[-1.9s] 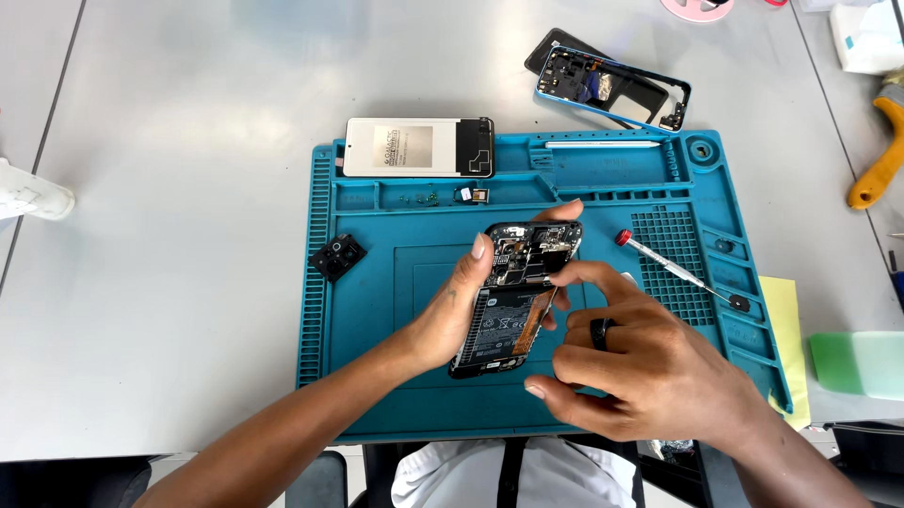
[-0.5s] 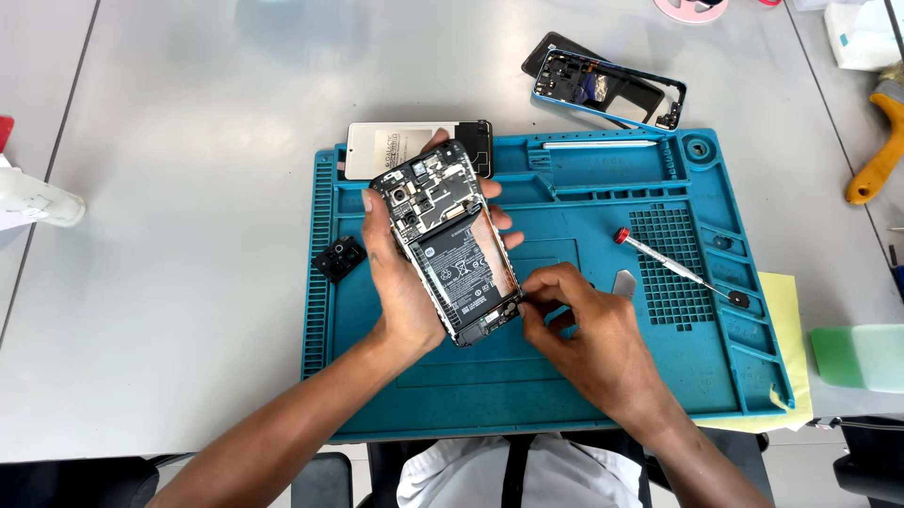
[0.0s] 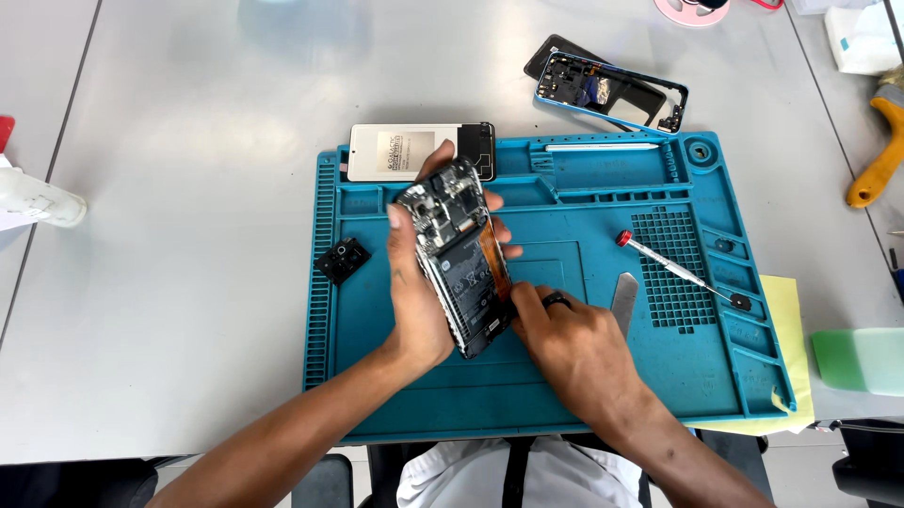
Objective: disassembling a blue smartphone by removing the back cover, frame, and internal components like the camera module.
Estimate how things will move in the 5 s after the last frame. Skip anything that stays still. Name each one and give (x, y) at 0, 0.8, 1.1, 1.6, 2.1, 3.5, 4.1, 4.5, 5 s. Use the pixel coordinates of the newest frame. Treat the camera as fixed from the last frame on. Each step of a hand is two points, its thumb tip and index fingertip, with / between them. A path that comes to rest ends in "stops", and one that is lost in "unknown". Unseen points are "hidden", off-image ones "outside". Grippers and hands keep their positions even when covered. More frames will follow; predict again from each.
opened smartphone body: (458, 258) (537, 269) (541, 265) (557, 252) (561, 249) (521, 261) (507, 254) (492, 245) (500, 262)
flat metal pry tool: (621, 305) (621, 305) (621, 305) (621, 305) (621, 305) (621, 305) (618, 361) (625, 340) (656, 344)
left hand: (391, 212)/(450, 149) (582, 315)/(542, 275) (583, 292)/(564, 254) (595, 284)/(586, 240) (595, 284)/(600, 243) (579, 296)/(547, 269) (559, 257)/(491, 220) (547, 250)/(478, 211) (554, 259)/(490, 215)
right hand: (522, 311)/(520, 302) (546, 332)/(543, 324) (560, 323)/(558, 316) (568, 319)/(585, 333) (561, 315)/(583, 327) (547, 354)/(555, 320) (651, 345)/(603, 354) (645, 377)/(577, 357) (630, 376)/(625, 364)

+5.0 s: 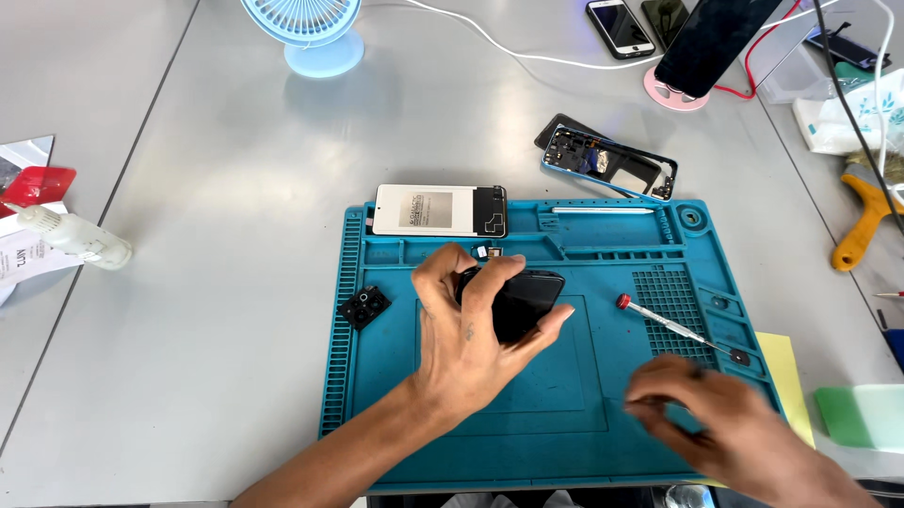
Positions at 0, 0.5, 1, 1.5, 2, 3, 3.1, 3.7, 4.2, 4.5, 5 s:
opened smartphone body: (518, 303) (522, 311) (518, 315) (516, 317) (527, 336) (530, 344) (531, 346) (528, 350) (520, 350) (518, 347) (531, 351)
flat metal pry tool: (661, 378) (740, 369) (682, 300) (656, 417) (654, 335) (705, 345) (713, 336) (709, 305) (706, 302) stops
left hand: (565, 302)/(511, 262) (568, 308)/(525, 278) (550, 306)/(526, 284) (558, 313)/(519, 280) (563, 328)/(541, 306) (567, 336)/(542, 318) (568, 339)/(543, 321) (572, 347)/(545, 334) (575, 356)/(547, 364) (576, 358)/(564, 357) (579, 362)/(580, 360)
right hand: (636, 416)/(631, 403) (616, 336)/(607, 327) (579, 303)/(576, 289) (585, 318)/(576, 325) (583, 327)/(583, 322) (577, 342)/(598, 346) (579, 346)/(601, 352) (582, 354)/(620, 363) (579, 356)/(604, 373) (576, 355)/(578, 374) (585, 362)/(590, 374)

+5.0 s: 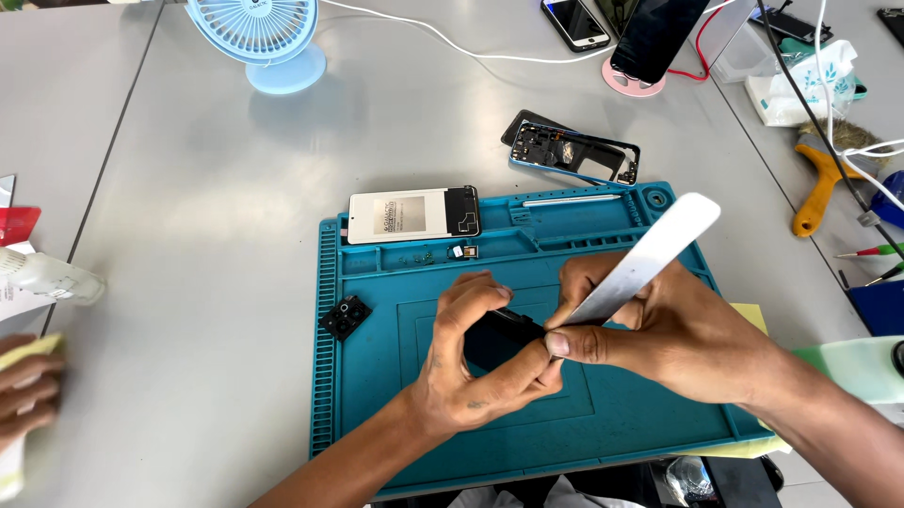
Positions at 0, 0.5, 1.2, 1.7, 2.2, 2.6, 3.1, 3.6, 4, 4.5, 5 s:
opened smartphone body: (500, 339) (499, 320) (490, 318) (496, 323) (516, 336) (510, 340) (508, 332) (511, 331) (511, 331) (509, 338) (513, 342)
flat metal pry tool: (640, 265) (696, 323) (618, 404) (635, 331) (688, 316) (646, 322) (691, 357) (680, 379) (623, 431) (619, 369) (671, 319)
left hand: (547, 345)/(546, 342) (547, 329)/(538, 325) (544, 326)/(528, 317) (541, 322)/(534, 321) (552, 337)/(562, 342) (565, 347)/(530, 336) (568, 346)/(527, 325) (566, 350)/(528, 322) (532, 322)/(521, 314) (548, 332)/(534, 332) (566, 347)/(535, 342)
right hand: (547, 342)/(554, 354) (582, 321)/(551, 310) (554, 358)/(561, 350) (566, 330)/(573, 326) (574, 338)/(606, 350) (556, 367)/(573, 372) (566, 360)/(578, 348) (561, 359)/(564, 352) (560, 368)/(576, 383) (556, 356)/(591, 372) (548, 366)/(599, 378)

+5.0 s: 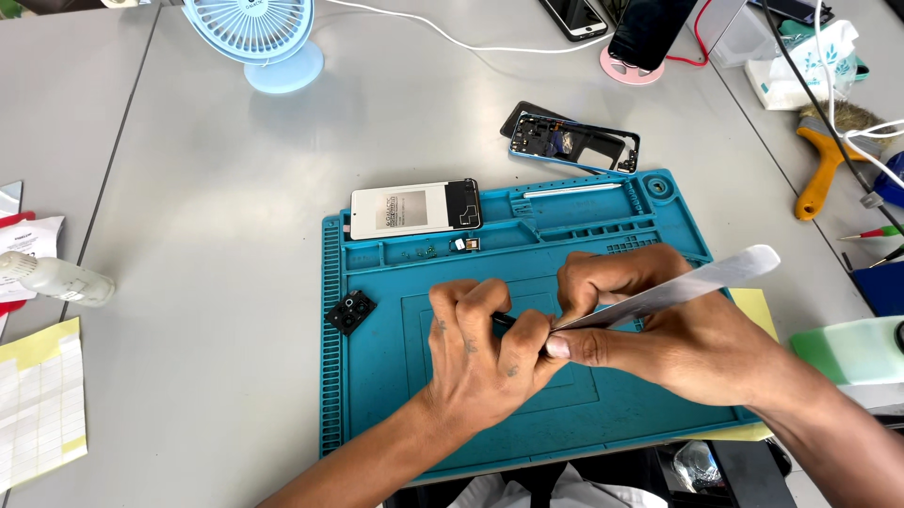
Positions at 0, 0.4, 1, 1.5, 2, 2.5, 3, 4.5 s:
opened smartphone body: (511, 325) (511, 312) (511, 315) (503, 316) (497, 332) (495, 326) (498, 321) (492, 329)
flat metal pry tool: (664, 294) (702, 321) (676, 378) (564, 330) (659, 375) (653, 375) (542, 349) (539, 359)
left hand: (564, 328)/(532, 324) (575, 315)/(524, 302) (526, 303)/(516, 305) (519, 302)/(500, 308) (544, 328)/(510, 327) (541, 324)/(510, 322) (525, 307)/(509, 318) (530, 313)/(506, 322)
right hand: (545, 344)/(595, 355) (566, 331)/(599, 329) (577, 349)/(589, 340) (565, 353)/(571, 344) (559, 356)/(576, 375) (545, 356)/(576, 371) (535, 350)/(541, 362) (584, 398)/(548, 360)

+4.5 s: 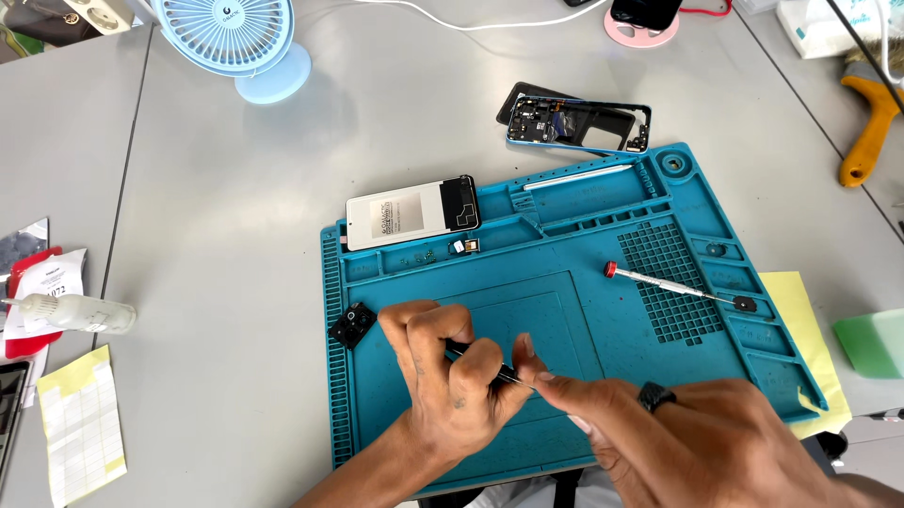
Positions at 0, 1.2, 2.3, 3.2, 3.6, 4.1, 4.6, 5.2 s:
opened smartphone body: (480, 361) (500, 367) (517, 343) (513, 351) (496, 350) (493, 343) (463, 315) (449, 320)
flat metal pry tool: (534, 389) (557, 397) (571, 377) (580, 379) (560, 399) (562, 396) (539, 369) (537, 372)
left hand: (523, 339)/(493, 355) (574, 345)/(519, 367) (551, 369)/(519, 335) (544, 348)/(520, 332) (530, 340)/(503, 327) (531, 331)/(500, 319) (506, 291)/(461, 288) (492, 295)/(443, 293)
right hand: (585, 432)/(543, 391) (579, 423)/(548, 379) (542, 378)/(566, 409) (548, 371)/(561, 418) (521, 388)/(537, 414) (526, 384)/(549, 416) (524, 371)/(554, 402) (515, 367)/(541, 405)

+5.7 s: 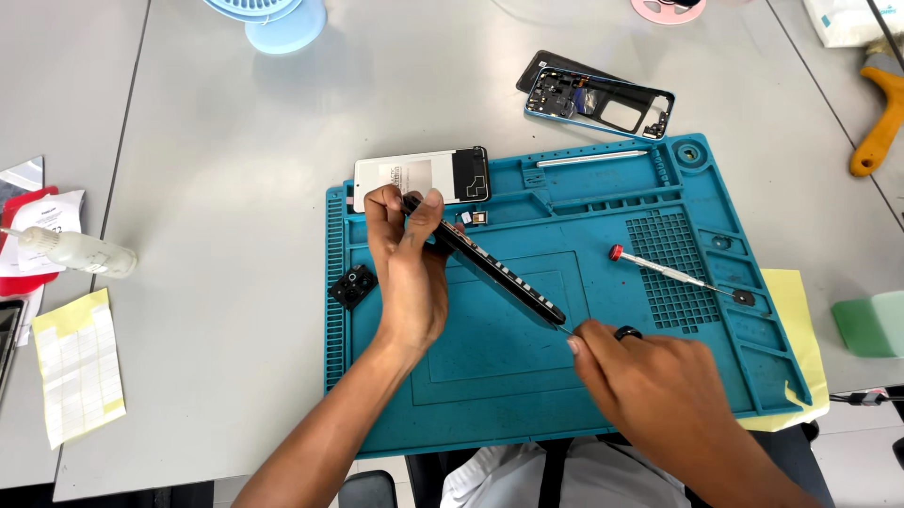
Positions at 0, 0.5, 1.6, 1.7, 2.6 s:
opened smartphone body: (487, 264) (507, 262) (530, 276) (537, 274) (627, 288)
flat metal pry tool: (568, 333) (570, 338) (646, 289) (604, 270) (699, 204)
left hand: (434, 202)/(396, 217) (475, 213)/(431, 201) (544, 311)/(513, 208) (554, 315)/(547, 187) (485, 256)/(540, 198)
right hand: (577, 350)/(583, 350) (557, 338)/(587, 372) (580, 368)/(635, 314) (541, 348)/(586, 287) (637, 299)/(639, 237)

